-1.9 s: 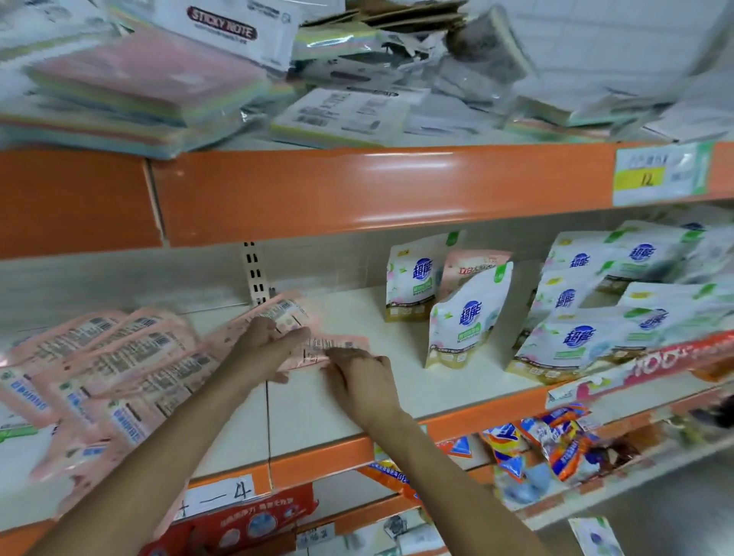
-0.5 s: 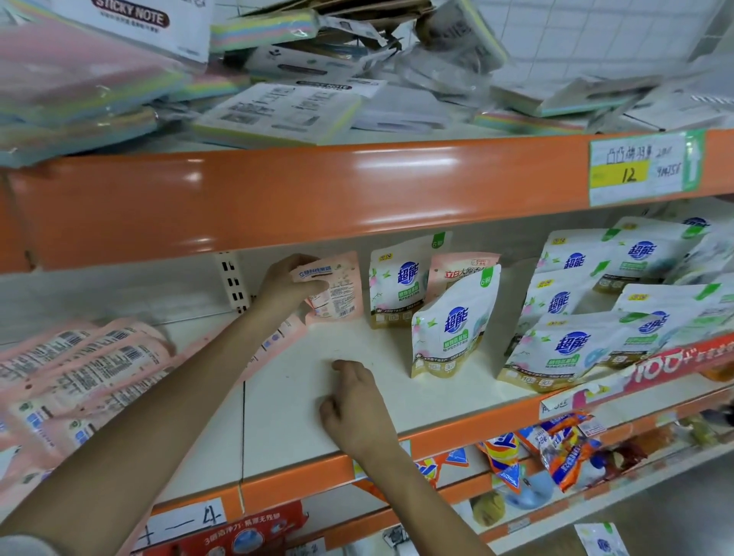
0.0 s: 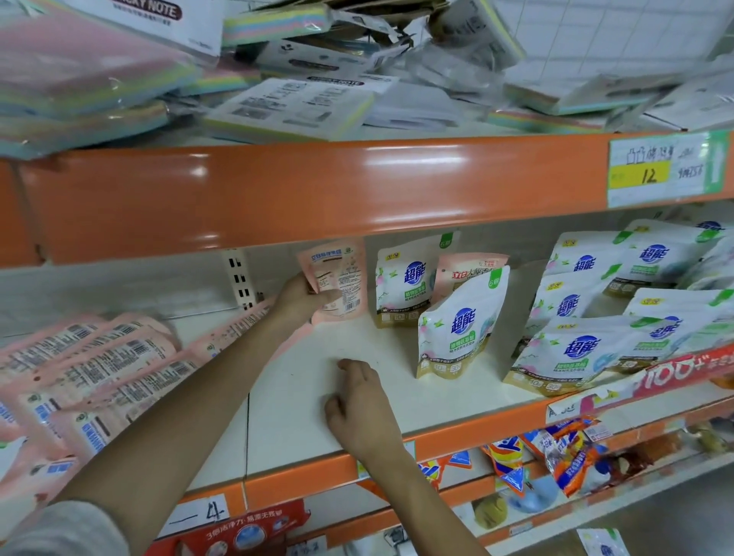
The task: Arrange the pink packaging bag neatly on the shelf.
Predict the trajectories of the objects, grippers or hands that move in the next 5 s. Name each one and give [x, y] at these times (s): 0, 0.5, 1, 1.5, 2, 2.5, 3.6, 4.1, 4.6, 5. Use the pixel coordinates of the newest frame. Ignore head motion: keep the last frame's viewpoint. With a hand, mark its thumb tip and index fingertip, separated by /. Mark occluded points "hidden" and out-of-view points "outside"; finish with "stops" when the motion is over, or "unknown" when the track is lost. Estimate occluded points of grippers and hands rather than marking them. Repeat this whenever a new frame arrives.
pink detergent pouch: [243, 328] [243, 328] [252, 340] [245, 365] [242, 355] [241, 330] [248, 309] stops
pink detergent pouch: hidden hidden [151, 489] [151, 489] [151, 489] [151, 489] [151, 489] [143, 488] [196, 446] [272, 433]
pink detergent pouch: [132, 401] [132, 401] [132, 401] hidden hidden hidden [132, 412] [120, 407] [108, 403] [104, 374]
left hand: [340, 293]/[337, 279] [343, 304]/[339, 283] [288, 323]/[266, 302] [239, 348]/[240, 320] [233, 345]/[242, 337] [220, 328]/[230, 348] [133, 384]/[103, 397] unknown
right hand: [334, 393]/[340, 357] [334, 393]/[338, 359] [331, 394]/[336, 361] [326, 398]/[327, 366] [298, 392]/[297, 353] [295, 313]/[296, 333] [257, 383]/[265, 397] [135, 465]/[152, 474] [190, 429]/[185, 434] [268, 434]/[267, 412]

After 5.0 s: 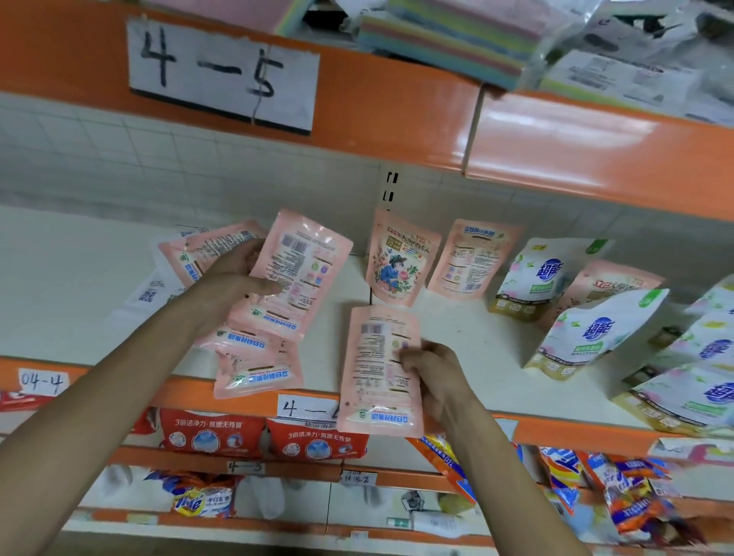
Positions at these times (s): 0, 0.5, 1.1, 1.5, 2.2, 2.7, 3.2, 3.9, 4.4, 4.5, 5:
pink detergent pouch: [382, 370] [426, 368] [412, 375] [483, 318] [486, 303] stops
pink detergent pouch: [292, 275] [312, 285] [305, 285] [308, 305] [323, 287] [334, 297] [369, 330] [397, 306] [395, 290] [385, 281] [380, 272]
pink detergent pouch: [265, 273] [265, 273] [265, 273] [265, 273] [265, 273] [265, 273] [265, 273] [281, 282] stops
left hand: [283, 296]/[287, 252] [300, 299]/[309, 268] [295, 301]/[302, 270] [299, 313]/[315, 295] [313, 296]/[326, 274] [326, 309]/[332, 294] [362, 317]/[385, 298] [278, 289]/[284, 258] [278, 295]/[285, 269] [282, 293]/[287, 270] [285, 307]/[265, 265]
right hand: [395, 368]/[391, 350] [443, 344]/[455, 326] [444, 380]/[426, 352] [478, 333]/[473, 374] [477, 327]/[479, 338] [468, 361]/[473, 378] [399, 304]/[367, 335] [412, 322]/[411, 315] [407, 310]/[407, 304] [397, 302]/[399, 298] [383, 312]/[389, 302]

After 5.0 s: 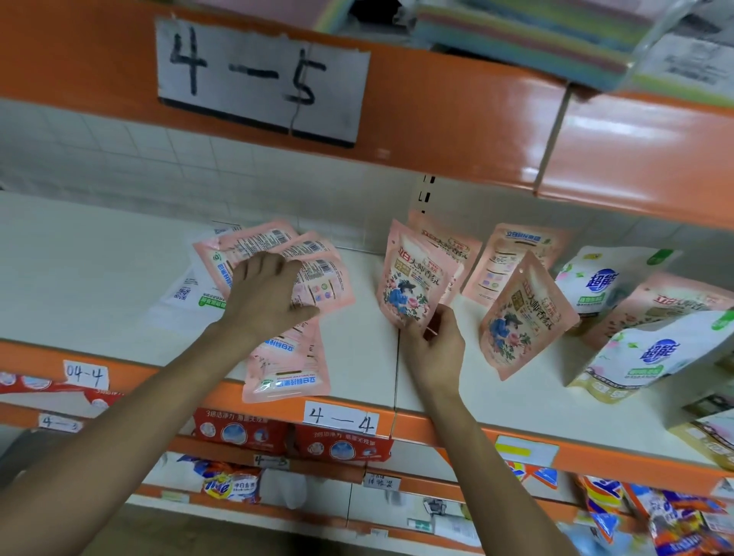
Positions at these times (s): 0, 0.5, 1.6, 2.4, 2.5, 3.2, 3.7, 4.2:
pink detergent pouch: [310, 287] [308, 320] [393, 335] [474, 355] [474, 356] [476, 355] [471, 357] [468, 356]
pink detergent pouch: [306, 246] [306, 246] [292, 275] [307, 271] [309, 272] [377, 295] [385, 295] [387, 293]
left hand: [314, 310]/[296, 266] [294, 298]/[291, 293] [259, 283]/[258, 297] [267, 286]/[285, 275] [277, 272]/[286, 272] [365, 252]/[364, 255] [383, 271]/[385, 247] [392, 265]/[383, 225]
right hand: [414, 319]/[421, 309] [415, 363]/[415, 361] [426, 327]/[417, 336] [499, 376]/[490, 380] [498, 377]/[489, 375] [500, 376]/[495, 371] [481, 391]/[488, 383] [477, 422]/[481, 434]

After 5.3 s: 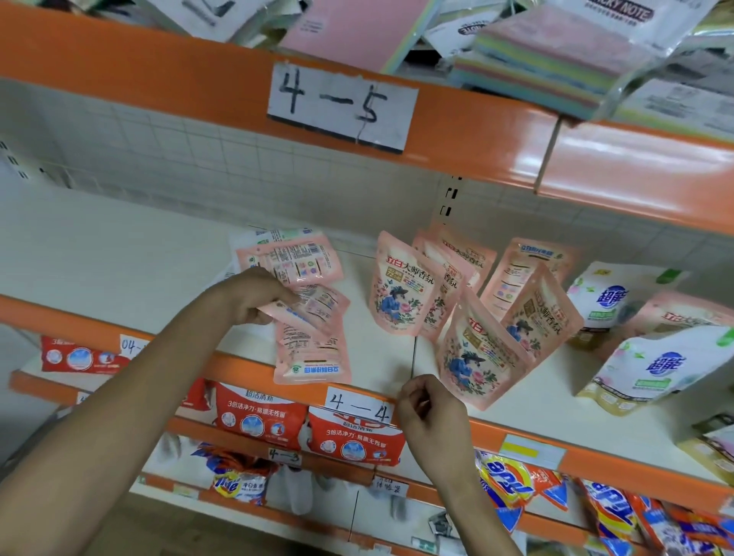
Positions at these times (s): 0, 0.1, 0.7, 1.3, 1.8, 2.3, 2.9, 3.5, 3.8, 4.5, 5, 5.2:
pink detergent pouch: [307, 310] [303, 311] [311, 361] [393, 331] [391, 322] [341, 311] stops
pink detergent pouch: [290, 261] [290, 261] [290, 261] [290, 261] [285, 264] [288, 264] [229, 266] [208, 301] [215, 310] [164, 251] [136, 255] [133, 258]
pink detergent pouch: [312, 351] [312, 351] [312, 351] [312, 351] [312, 351] [312, 351] [312, 351] [308, 337] [311, 338] [312, 337] [309, 333] [309, 321]
left hand: [298, 302]/[297, 297] [298, 300]/[300, 293] [305, 346]/[319, 303] [362, 297]/[369, 308] [276, 275]/[282, 265] [302, 289]/[280, 245] [235, 257]/[240, 247] [196, 297]/[211, 267] [199, 308]/[189, 278] [166, 231]/[166, 212] [127, 234]/[123, 212] [122, 238]/[112, 208]
right hand: [405, 398]/[400, 400] [398, 390]/[390, 393] [343, 353]/[358, 345] [412, 349]/[398, 358] [410, 351]/[403, 362] [404, 385]/[407, 380] [321, 349]/[344, 346] [311, 357]/[337, 353] [308, 362]/[339, 349] [311, 368]/[335, 339] [298, 369]/[308, 336] [301, 357]/[306, 348]

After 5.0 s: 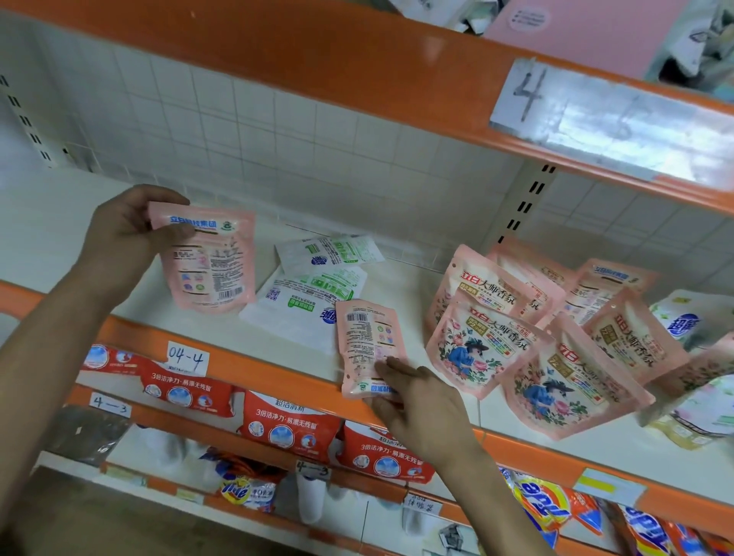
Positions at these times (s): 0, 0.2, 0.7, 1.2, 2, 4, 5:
pink detergent pouch: [370, 349] [371, 335] [401, 335] [398, 351] [414, 346] stops
white and green detergent pouch: [330, 251] [330, 251] [330, 251] [330, 251] [330, 251] [424, 248] [421, 245]
left hand: [189, 233]/[189, 208] [183, 236]/[178, 204] [203, 259]/[189, 226] [181, 228]/[163, 191] [366, 308]/[333, 251] [433, 233]/[442, 196] [373, 201]/[364, 188]
right hand: [369, 390]/[373, 352] [375, 377]/[374, 366] [448, 327]/[437, 299] [430, 327]/[424, 309] [413, 331]/[424, 300] [394, 403]/[390, 385] [354, 368]/[352, 315]

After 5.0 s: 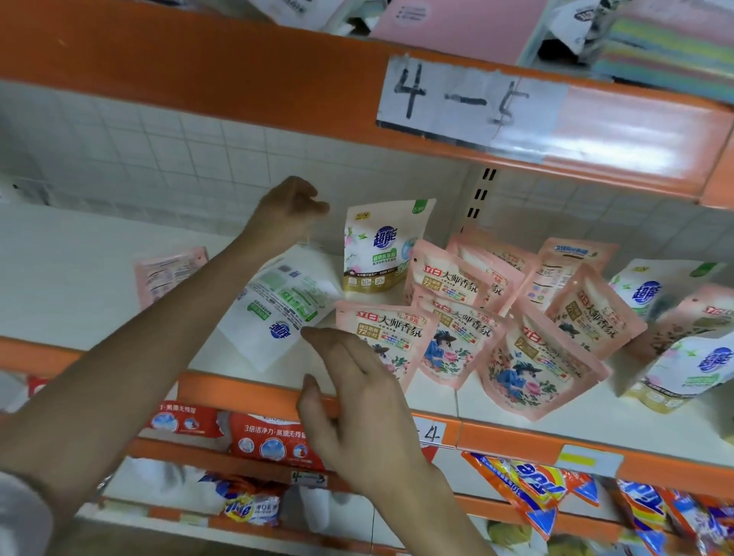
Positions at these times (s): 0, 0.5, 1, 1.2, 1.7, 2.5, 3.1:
pink detergent pouch: [170, 275] [170, 275] [170, 275] [170, 275] [170, 275] [174, 286] [152, 268]
white and green detergent pouch: [281, 306] [285, 308] [290, 311] [282, 295] [276, 289] stops
right hand: [310, 377]/[303, 324] [252, 391]/[249, 346] [249, 400]/[247, 354] [249, 403]/[244, 357] [268, 394]/[264, 344] [262, 398]/[255, 353] [267, 402]/[260, 351]

